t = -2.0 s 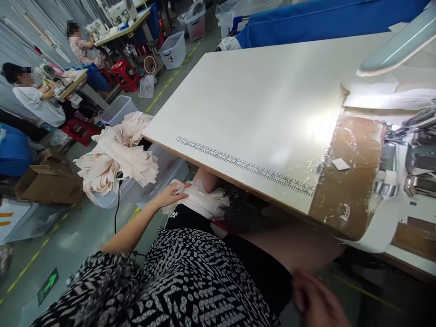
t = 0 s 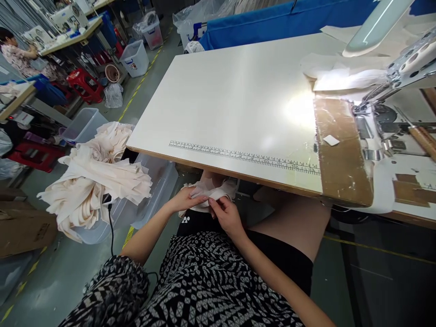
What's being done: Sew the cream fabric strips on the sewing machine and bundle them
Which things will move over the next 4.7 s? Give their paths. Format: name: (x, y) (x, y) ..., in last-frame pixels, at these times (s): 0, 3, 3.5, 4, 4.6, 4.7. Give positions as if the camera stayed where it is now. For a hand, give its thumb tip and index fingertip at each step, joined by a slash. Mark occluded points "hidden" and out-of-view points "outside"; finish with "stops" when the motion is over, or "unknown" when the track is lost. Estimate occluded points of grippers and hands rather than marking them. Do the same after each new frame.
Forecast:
bunch of cream fabric strips: (210, 193) (240, 244) (270, 258) (268, 248) (209, 211) (211, 213)
bunch of sheer white fabric scraps: hidden (182, 230) (178, 242) (179, 228) (174, 215) (178, 214)
left hand: (211, 199)/(198, 202) (176, 237)/(164, 236) (182, 232)/(180, 233) (178, 218)/(177, 222) (184, 212)/(185, 207) (191, 212)/(194, 205)

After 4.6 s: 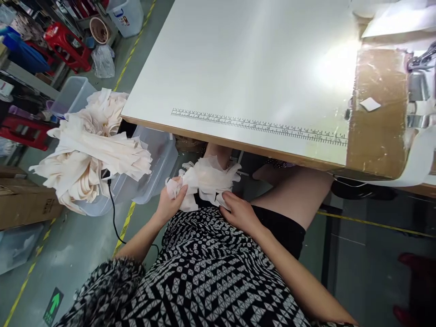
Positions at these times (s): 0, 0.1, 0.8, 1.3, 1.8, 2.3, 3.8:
bunch of cream fabric strips: (213, 186) (215, 188) (226, 194) (248, 207) (216, 201) (216, 198) (224, 175)
bunch of sheer white fabric scraps: (177, 189) (181, 189) (198, 186) (167, 180) (180, 176) (193, 170) (186, 164)
left hand: (188, 186)/(188, 182) (196, 186)/(198, 180) (228, 199)/(223, 209) (143, 159)/(155, 162) (199, 180)/(199, 174) (209, 178)/(203, 182) (202, 158)/(200, 170)
right hand: (222, 206)/(219, 204) (224, 204)/(222, 206) (237, 191)/(239, 195) (244, 195)/(246, 197) (217, 184)/(222, 194) (217, 181)/(221, 194) (243, 182)/(244, 190)

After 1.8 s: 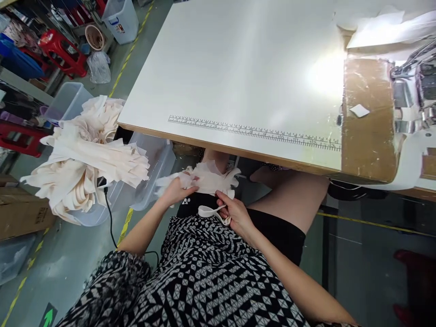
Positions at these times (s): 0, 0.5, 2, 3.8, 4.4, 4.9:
bunch of cream fabric strips: (215, 207) (215, 204) (222, 182) (301, 221) (275, 223) (261, 223)
bunch of sheer white fabric scraps: (178, 183) (191, 177) (184, 171) (203, 191) (176, 184) (152, 179)
left hand: (197, 186)/(197, 180) (208, 184)/(202, 188) (200, 164)/(198, 176) (212, 217)/(212, 199) unknown
right hand: (216, 190)/(221, 199) (215, 187)/(220, 199) (241, 188)/(243, 196) (341, 200)/(332, 211) unknown

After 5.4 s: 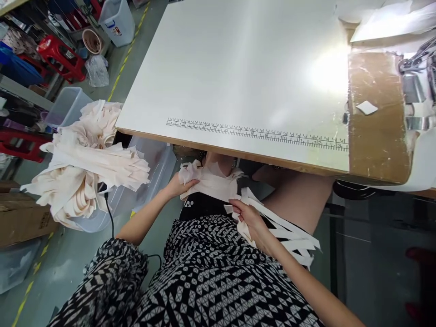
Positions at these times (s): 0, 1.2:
bunch of cream fabric strips: (262, 223) (237, 214)
bunch of sheer white fabric scraps: (189, 174) (198, 172)
left hand: (197, 182)/(196, 176) (214, 179)/(210, 179)
right hand: (229, 196)/(240, 209) (222, 182)/(224, 194)

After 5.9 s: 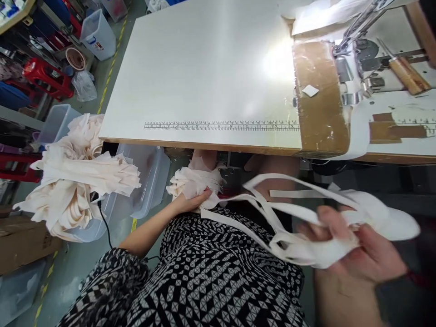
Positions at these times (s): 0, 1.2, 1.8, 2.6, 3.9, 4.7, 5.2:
bunch of cream fabric strips: (313, 232) (232, 185) (219, 197) (209, 196) (239, 201) (214, 184) (212, 179)
bunch of sheer white fabric scraps: (189, 183) (176, 192) (173, 191) (178, 188) (157, 164) (182, 171) (182, 165)
left hand: (212, 191)/(207, 198) (184, 186)/(185, 194) (190, 202)/(198, 192) (199, 191)/(198, 197) (180, 165)/(182, 165) (198, 177)/(197, 178) (202, 173)/(201, 175)
right hand: (360, 217)/(349, 231) (224, 196)/(222, 194) (210, 208)/(213, 211) (203, 205)/(204, 204) (228, 189)/(230, 187) (202, 175)/(208, 183) (204, 177)/(209, 182)

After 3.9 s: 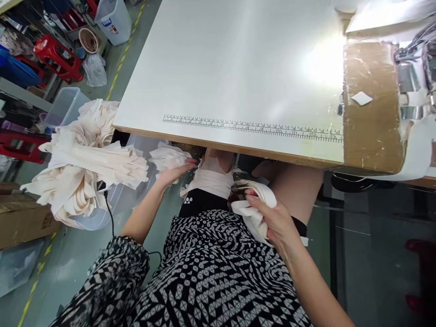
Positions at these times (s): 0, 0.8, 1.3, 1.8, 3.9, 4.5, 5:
bunch of cream fabric strips: (255, 209) (229, 187) (229, 182) (233, 183) (265, 210) (235, 201) (231, 188)
bunch of sheer white fabric scraps: (169, 159) (195, 170) (198, 164) (193, 163) (190, 170) (198, 166) (201, 164)
left hand: (194, 163)/(195, 163) (214, 179)/(210, 179) (220, 175)/(216, 176) (211, 163)/(208, 164) (201, 172)/(198, 171) (211, 176)/(212, 170) (212, 175)/(207, 170)
right hand: (244, 195)/(245, 193) (218, 177)/(222, 186) (221, 180)/(224, 185) (236, 179)/(240, 184) (238, 196)/(238, 198) (222, 184)/(223, 188) (222, 179)/(228, 182)

